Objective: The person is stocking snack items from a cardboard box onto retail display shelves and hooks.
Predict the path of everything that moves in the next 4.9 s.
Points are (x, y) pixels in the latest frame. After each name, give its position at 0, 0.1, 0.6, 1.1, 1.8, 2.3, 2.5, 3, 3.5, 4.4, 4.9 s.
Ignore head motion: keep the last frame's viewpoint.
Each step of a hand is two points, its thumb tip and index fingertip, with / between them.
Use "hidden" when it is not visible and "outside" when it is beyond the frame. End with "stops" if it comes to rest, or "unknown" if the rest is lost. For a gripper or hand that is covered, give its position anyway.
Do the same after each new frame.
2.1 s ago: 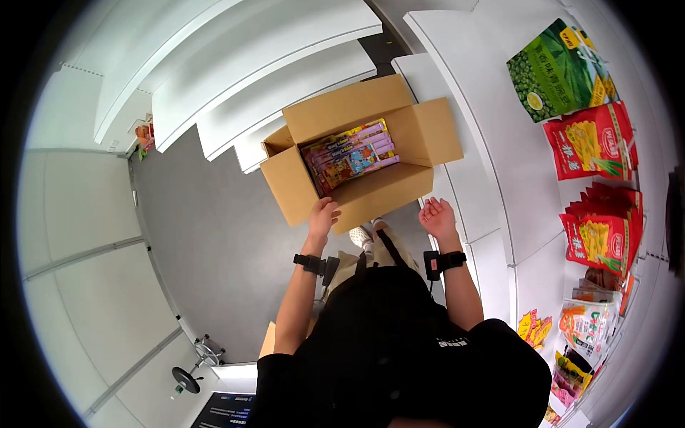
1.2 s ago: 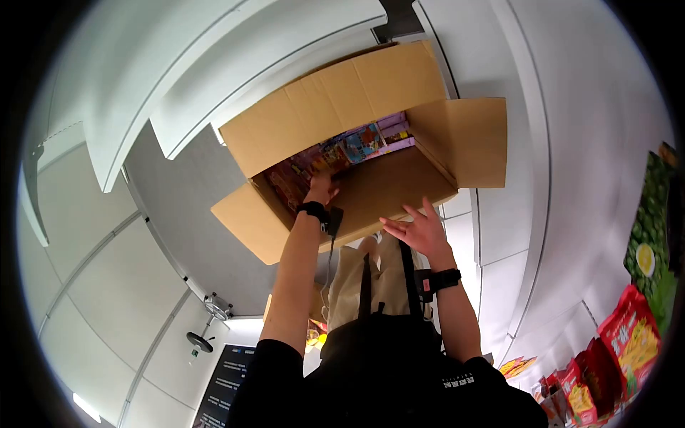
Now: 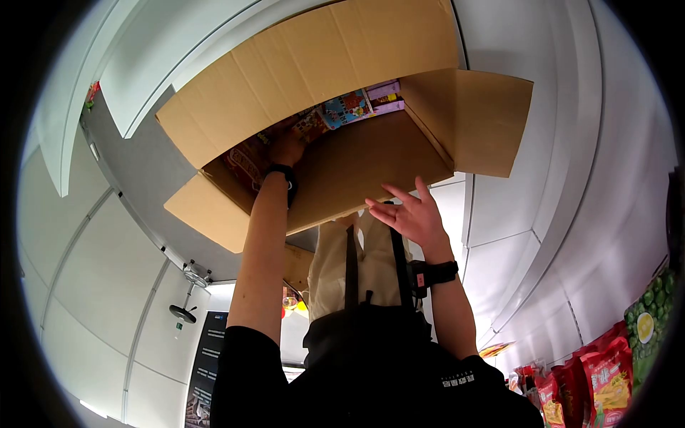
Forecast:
multicolored strip of snack packets: (329, 117) (328, 116) (330, 128) (310, 215) (306, 362) (326, 409) (314, 400) (354, 422) outside outside (374, 425)
left hand: (299, 139)/(294, 124) (300, 140)/(295, 128) (306, 158)/(299, 161) (294, 207)/(300, 200) (256, 404)/(273, 396) outside outside/(280, 425) outside outside outside outside
right hand: (421, 178)/(383, 186) (420, 178)/(382, 187) (413, 182)/(381, 185) (429, 249)/(401, 232) (356, 388)/(359, 354) (339, 425)/(328, 421) (335, 425)/(326, 416) outside outside outside outside

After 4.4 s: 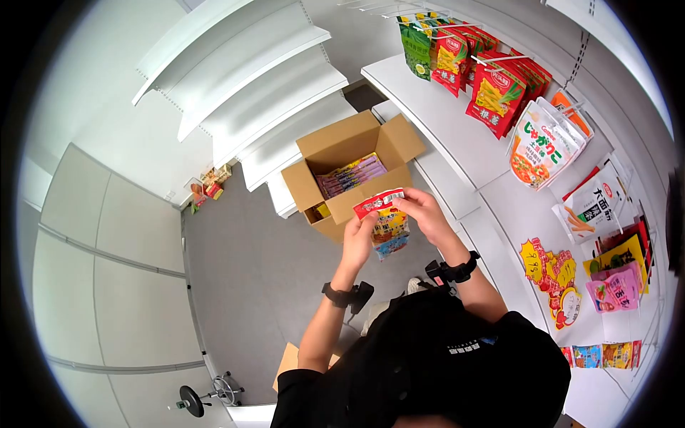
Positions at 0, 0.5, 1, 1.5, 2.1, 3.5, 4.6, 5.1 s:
multicolored strip of snack packets: (389, 227) (394, 302) (444, 362) (508, 379) (577, 380) (603, 368) (595, 359) (595, 359)
left hand: (374, 213)/(383, 208) (384, 294)/(396, 288) (443, 363)/(451, 359) (521, 385)/(525, 381) (595, 383)/(594, 379) (633, 355)/(633, 350) (430, 340)/(433, 337) (321, 344)/(324, 341)
right hand: (398, 201)/(390, 195) (404, 294)/(398, 287) (459, 371)/(457, 366) (536, 386)/(534, 381) (600, 387)/(598, 383) (631, 368)/(628, 364) (557, 356)/(551, 359) (475, 326)/(471, 329)

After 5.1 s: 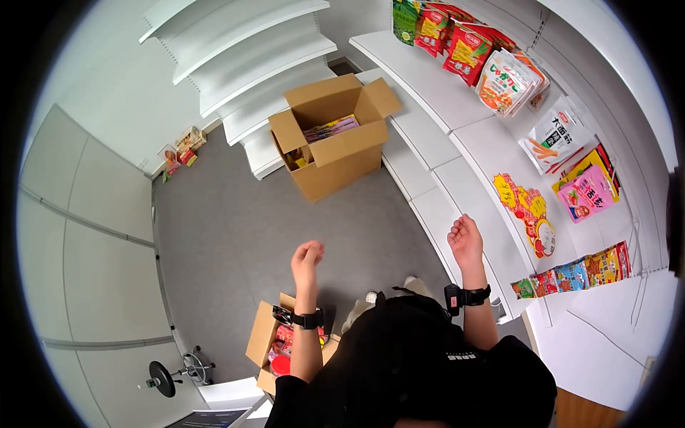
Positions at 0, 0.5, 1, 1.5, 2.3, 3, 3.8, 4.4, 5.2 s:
left hand: (315, 245)/(317, 243) (296, 212)/(299, 211) (300, 147)/(303, 149) (314, 126)/(317, 129) (293, 110)/(297, 113) (296, 103)/(299, 108) (300, 99)/(303, 103) (306, 115)/(309, 118) (308, 123)/(312, 125)
right hand: (466, 216)/(463, 220) (428, 175)/(426, 180) (425, 116)/(423, 120) (428, 111)/(427, 114) (393, 87)/(391, 90) (369, 83)/(367, 85) (326, 115)/(325, 120) (309, 140)/(310, 145) (303, 143)/(302, 146)

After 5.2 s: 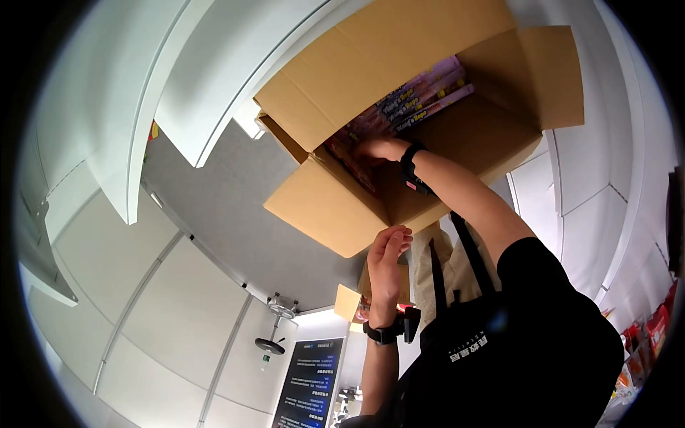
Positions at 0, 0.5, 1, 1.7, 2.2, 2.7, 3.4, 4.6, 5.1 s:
purple Wang's Rope candy pack: (404, 107) (408, 108) (449, 116) (443, 396) (478, 415) outside outside outside outside
left hand: (396, 234)/(405, 228) (410, 235)/(416, 228) (408, 266)/(413, 253) (471, 305)/(428, 261) (474, 366)/(451, 338) outside (460, 422)/(464, 408) outside/(471, 423) outside/(472, 422)
right hand: (354, 154)/(353, 156) (357, 167)/(360, 171) (392, 184)/(388, 191) unknown

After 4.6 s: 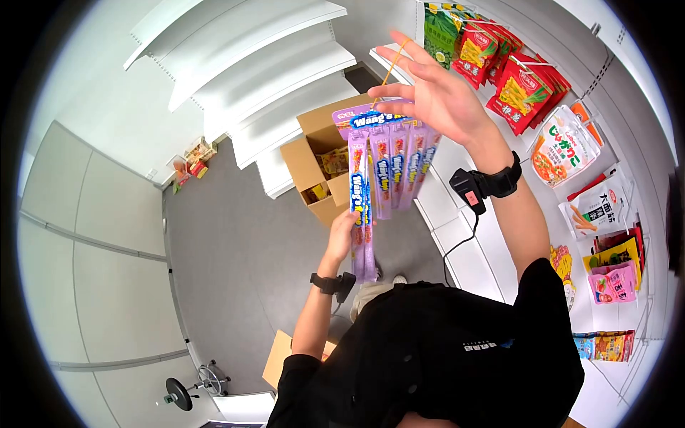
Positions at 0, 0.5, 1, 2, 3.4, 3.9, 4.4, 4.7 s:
purple Wang's Rope candy pack: (385, 166) (407, 179) (382, 228) (476, 335) (568, 404) (579, 381) (584, 376) (584, 375)
left hand: (355, 212)/(367, 216) (364, 232)/(375, 239) (360, 285)/(367, 288) (419, 357)/(423, 357) (507, 373)/(506, 368) (493, 367)/(493, 361) stops
right hand: (417, 61)/(394, 40) (460, 83)/(429, 49) (438, 143)/(412, 91) (554, 406)/(570, 351) (594, 401)/(616, 381) (617, 364)/(626, 349) (626, 356)/(628, 347) (631, 350)/(629, 344)

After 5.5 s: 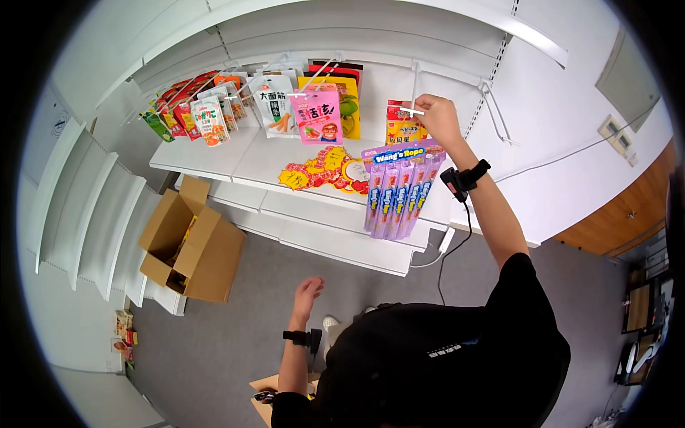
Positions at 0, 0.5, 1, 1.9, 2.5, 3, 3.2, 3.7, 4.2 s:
purple Wang's Rope candy pack: (400, 189) (399, 195) (394, 191) (366, 181) stops
left hand: (317, 280)/(321, 279) (317, 284)/(322, 283) (295, 286)/(301, 285) (220, 325)/(225, 322) (195, 321)/(201, 319) (175, 289)/(180, 289) (171, 285)/(177, 284) (153, 276)/(158, 275) (141, 277)/(146, 277)
right hand: (406, 104)/(414, 112) (420, 112)/(421, 115) (434, 163)/(431, 172) (328, 225)/(328, 229) (265, 212)/(266, 215) (214, 190)/(216, 194) (210, 187)/(211, 191) (190, 183)/(191, 185) (169, 205)/(169, 208)

